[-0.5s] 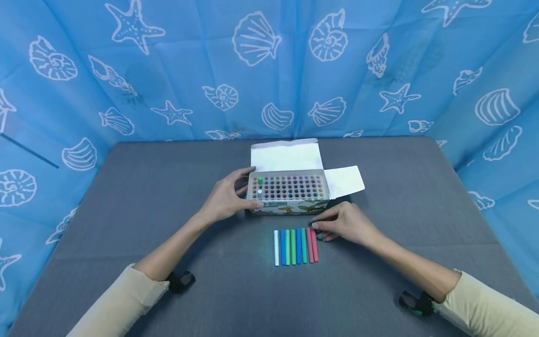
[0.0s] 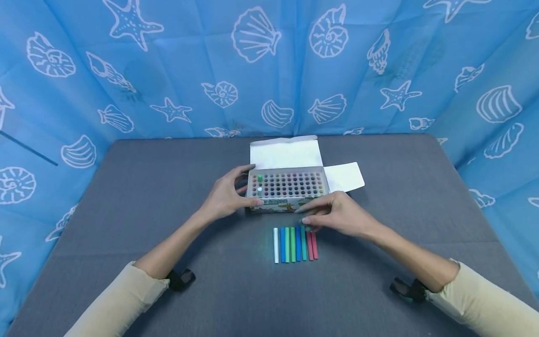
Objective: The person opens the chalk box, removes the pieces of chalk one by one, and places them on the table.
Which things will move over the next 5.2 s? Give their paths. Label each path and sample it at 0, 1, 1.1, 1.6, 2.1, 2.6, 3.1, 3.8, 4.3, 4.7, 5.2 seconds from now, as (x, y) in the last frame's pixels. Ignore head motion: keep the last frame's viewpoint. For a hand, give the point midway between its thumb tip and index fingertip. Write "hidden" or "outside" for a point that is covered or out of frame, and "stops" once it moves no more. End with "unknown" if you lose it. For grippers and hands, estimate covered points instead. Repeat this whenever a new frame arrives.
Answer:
green chalk stick: (260, 179) (260, 179) (260, 179) (260, 178) (261, 177) (265, 174) (269, 169) (296, 178) (313, 198) (325, 218) (322, 236)
right hand: (307, 217) (277, 175) (274, 173) (266, 177) (265, 178) (270, 171) (277, 160) (300, 164) (317, 182) (329, 204) (326, 220)

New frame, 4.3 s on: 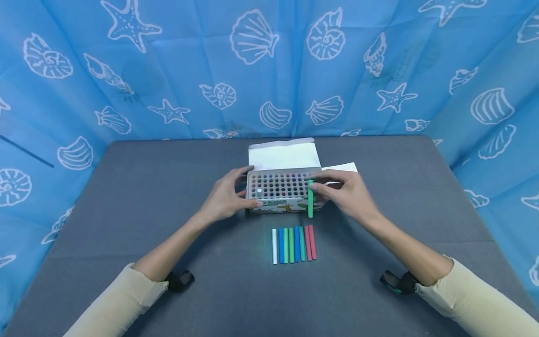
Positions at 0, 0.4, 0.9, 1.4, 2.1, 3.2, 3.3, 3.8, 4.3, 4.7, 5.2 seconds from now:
green chalk stick: (311, 198) (323, 218) (320, 237) (319, 240) stops
right hand: (315, 183) (326, 204) (324, 221) (323, 224) (321, 220) (286, 189) (283, 186) (268, 185) (265, 193) (265, 189) (266, 178)

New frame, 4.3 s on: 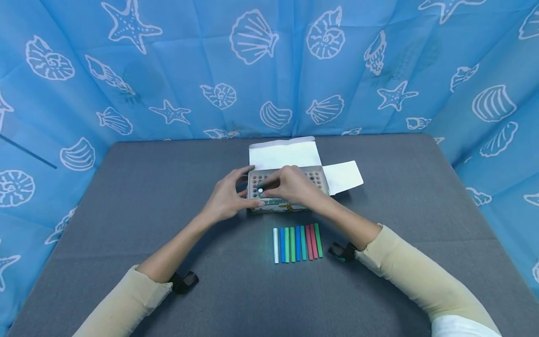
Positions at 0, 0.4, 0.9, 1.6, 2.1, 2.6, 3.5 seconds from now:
white chalk stick: (260, 191) (260, 189) (262, 185) (278, 179) (299, 192) (312, 206) (326, 235)
right hand: (266, 192) (266, 189) (267, 177) (282, 165) (302, 178) (316, 190) (329, 220)

